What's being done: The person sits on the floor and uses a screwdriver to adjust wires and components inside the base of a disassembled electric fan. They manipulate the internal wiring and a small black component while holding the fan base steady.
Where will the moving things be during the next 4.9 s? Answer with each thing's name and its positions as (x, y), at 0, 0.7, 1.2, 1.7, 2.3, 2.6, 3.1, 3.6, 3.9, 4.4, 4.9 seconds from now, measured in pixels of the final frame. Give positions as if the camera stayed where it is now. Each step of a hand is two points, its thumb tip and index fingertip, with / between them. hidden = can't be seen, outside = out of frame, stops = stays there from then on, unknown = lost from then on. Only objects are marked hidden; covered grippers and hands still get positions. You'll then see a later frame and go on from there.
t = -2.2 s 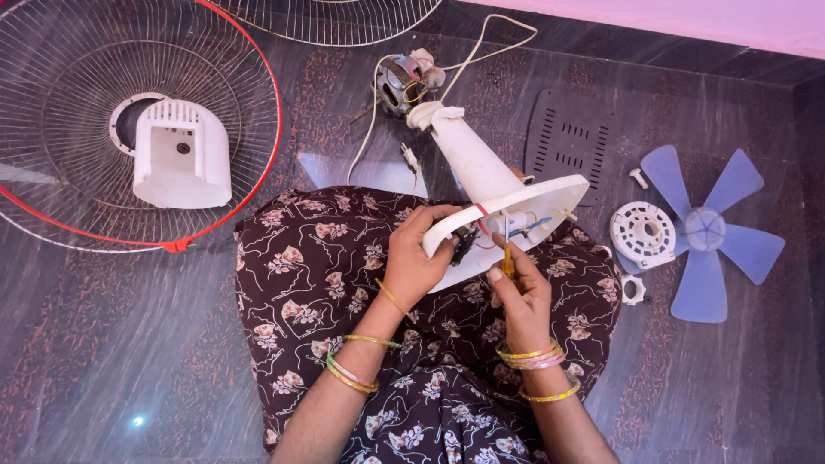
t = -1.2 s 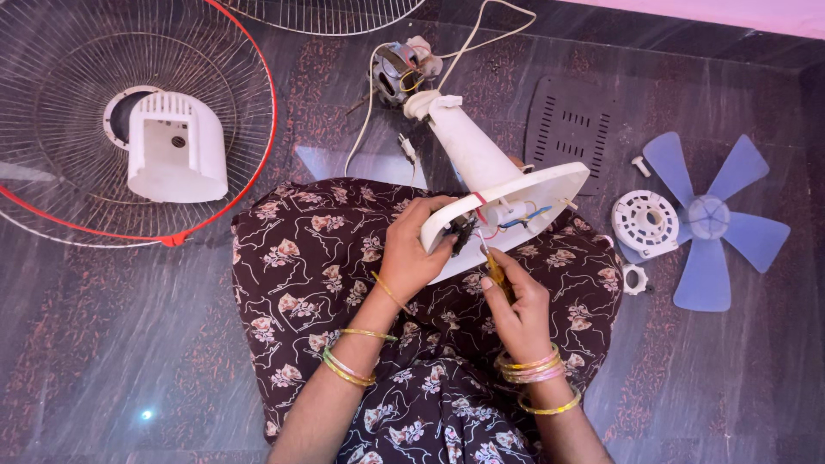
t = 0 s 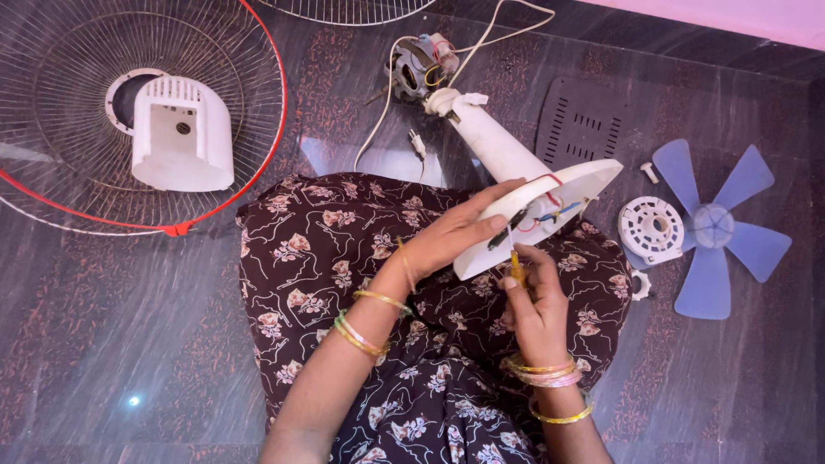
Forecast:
yellow-handled screwdriver: (516, 266) (505, 289) (512, 286) (509, 278) (507, 274) (509, 274) (503, 276) (508, 273) (516, 272) (515, 281) (511, 282)
left hand: (505, 221)/(521, 183) (526, 207)/(546, 175) (530, 200)/(550, 172) (529, 200)/(550, 170) stops
right hand: (509, 280)/(518, 247) (521, 284)/(500, 262) (525, 281)/(505, 261) (522, 270)/(507, 256) (522, 266)/(509, 253) (522, 264)/(508, 252) (518, 268)/(506, 255) (523, 264)/(510, 248) (530, 260)/(511, 248) (526, 272)/(505, 256) (522, 275)/(504, 260)

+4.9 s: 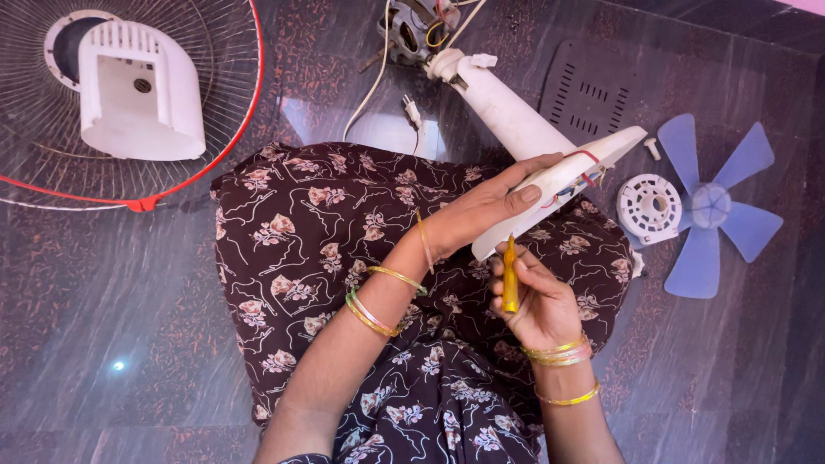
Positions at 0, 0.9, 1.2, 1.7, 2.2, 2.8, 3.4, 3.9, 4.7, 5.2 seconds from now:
yellow-handled screwdriver: (511, 271) (509, 264) (511, 262) (534, 262) (526, 269) (518, 260) (533, 257) (537, 272) (524, 266) (522, 266)
right hand: (522, 264)/(503, 246) (525, 256)/(515, 239) (527, 253)/(517, 237) (549, 251)/(522, 234) (540, 258)/(522, 237) (537, 249)/(522, 229) (549, 245)/(527, 228) (547, 258)/(522, 235) (533, 252)/(518, 235) (533, 255)/(517, 234)

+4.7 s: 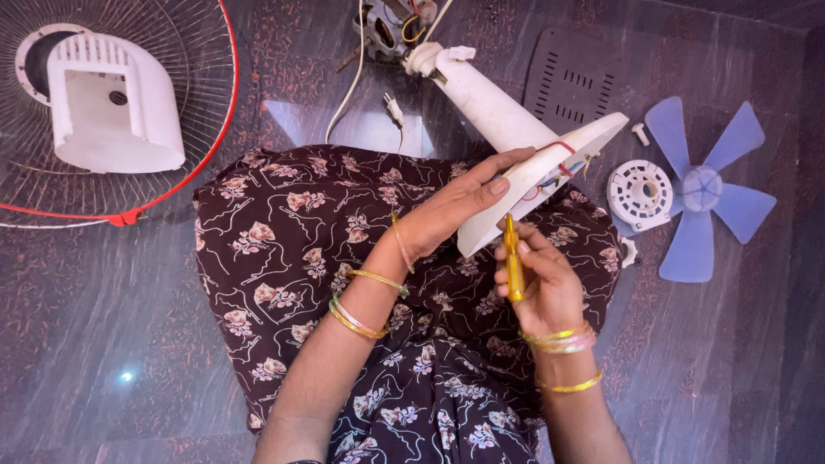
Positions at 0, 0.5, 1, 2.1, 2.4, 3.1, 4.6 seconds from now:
yellow-handled screwdriver: (513, 256) (511, 257) (508, 267) (571, 178) (574, 185) (529, 205) (537, 196)
small black switch component: hidden hidden hidden (531, 188) (529, 185) hidden (502, 207)
left hand: (507, 181)/(534, 153) (504, 181)/(529, 151) (490, 181)/(511, 150) (502, 233)/(495, 169) (505, 234)/(492, 165) (506, 236)/(489, 167) (504, 241)/(494, 154)
right hand: (522, 242)/(506, 225) (522, 245)/(505, 224) (517, 259)/(502, 238) (548, 187)/(562, 158) (546, 193)/(566, 165) (507, 204)/(527, 188) (511, 196)/(527, 184)

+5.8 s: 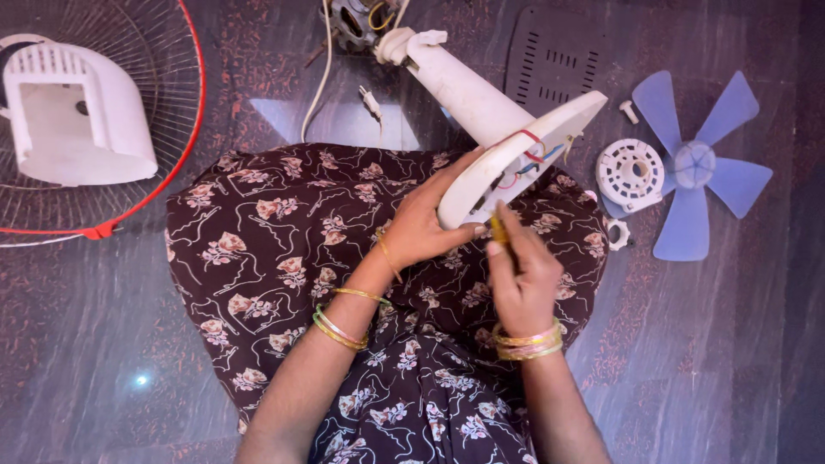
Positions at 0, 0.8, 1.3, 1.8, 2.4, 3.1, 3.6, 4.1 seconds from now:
yellow-handled screwdriver: (498, 231) (492, 218) (495, 213) (489, 223) (491, 218) (527, 221) (517, 187) (511, 187)
right hand: (496, 244)/(503, 205) (488, 226)/(490, 194) (493, 219)/(490, 188) (488, 231)/(486, 203) (491, 225)/(487, 196) (501, 232)/(507, 215) (496, 191)/(502, 185) (490, 188)/(497, 184)

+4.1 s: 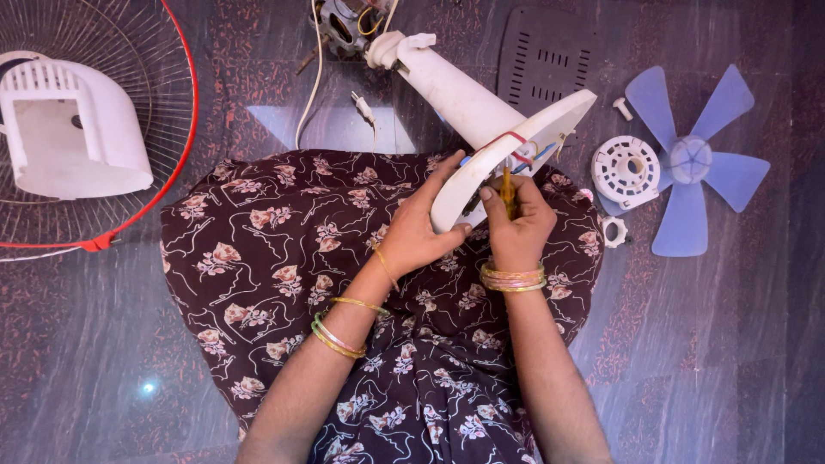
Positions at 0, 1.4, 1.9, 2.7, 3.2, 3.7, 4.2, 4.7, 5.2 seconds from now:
yellow-handled screwdriver: (508, 188) (506, 185) (504, 183) (503, 184) (506, 189) (491, 225) (489, 226) (506, 229) (508, 225)
left hand: (466, 230)/(456, 150) (474, 237)/(455, 156) (475, 231)/(460, 168) (473, 227)/(453, 156) (479, 228)/(464, 154) stops
right hand: (487, 190)/(493, 186) (485, 189)/(491, 180) (482, 187)/(490, 183) (482, 189)/(491, 182) (485, 190)/(493, 183) (488, 242)/(499, 208) (488, 238)/(492, 206) (504, 237)/(506, 206) (509, 236)/(507, 205)

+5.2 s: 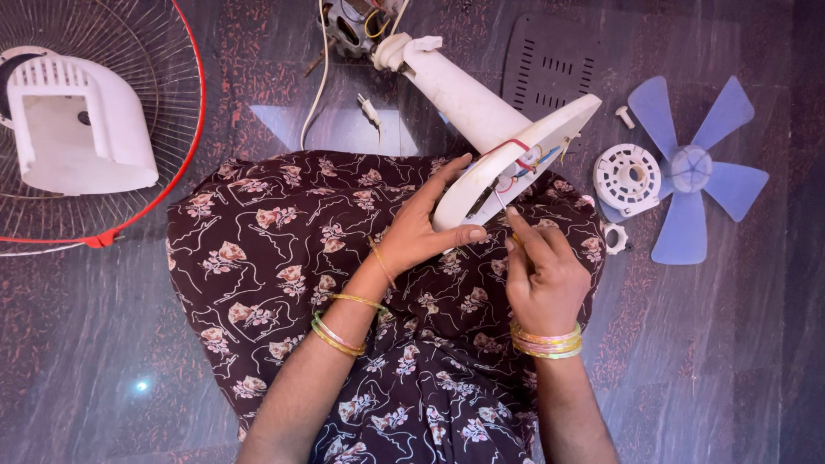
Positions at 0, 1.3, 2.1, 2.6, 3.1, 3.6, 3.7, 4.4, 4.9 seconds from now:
yellow-handled screwdriver: (513, 231) (517, 221) (491, 223) (511, 231) (531, 239) (512, 196) (512, 199) (524, 232) (512, 229)
left hand: (484, 238)/(465, 155) (486, 240)/(473, 156) (484, 242)/(472, 157) (485, 243)/(475, 160) (484, 237)/(461, 173) (479, 233)/(466, 179) (477, 229)/(466, 179) (478, 227)/(463, 170) (475, 229)/(461, 173)
right hand: (514, 242)/(513, 211) (519, 245)/(517, 215) (490, 240)/(490, 204) (495, 235)/(492, 203) (517, 250)/(528, 217) (497, 210)/(508, 184) (497, 211)/(509, 185) (520, 249)/(526, 212) (513, 248)/(513, 211)

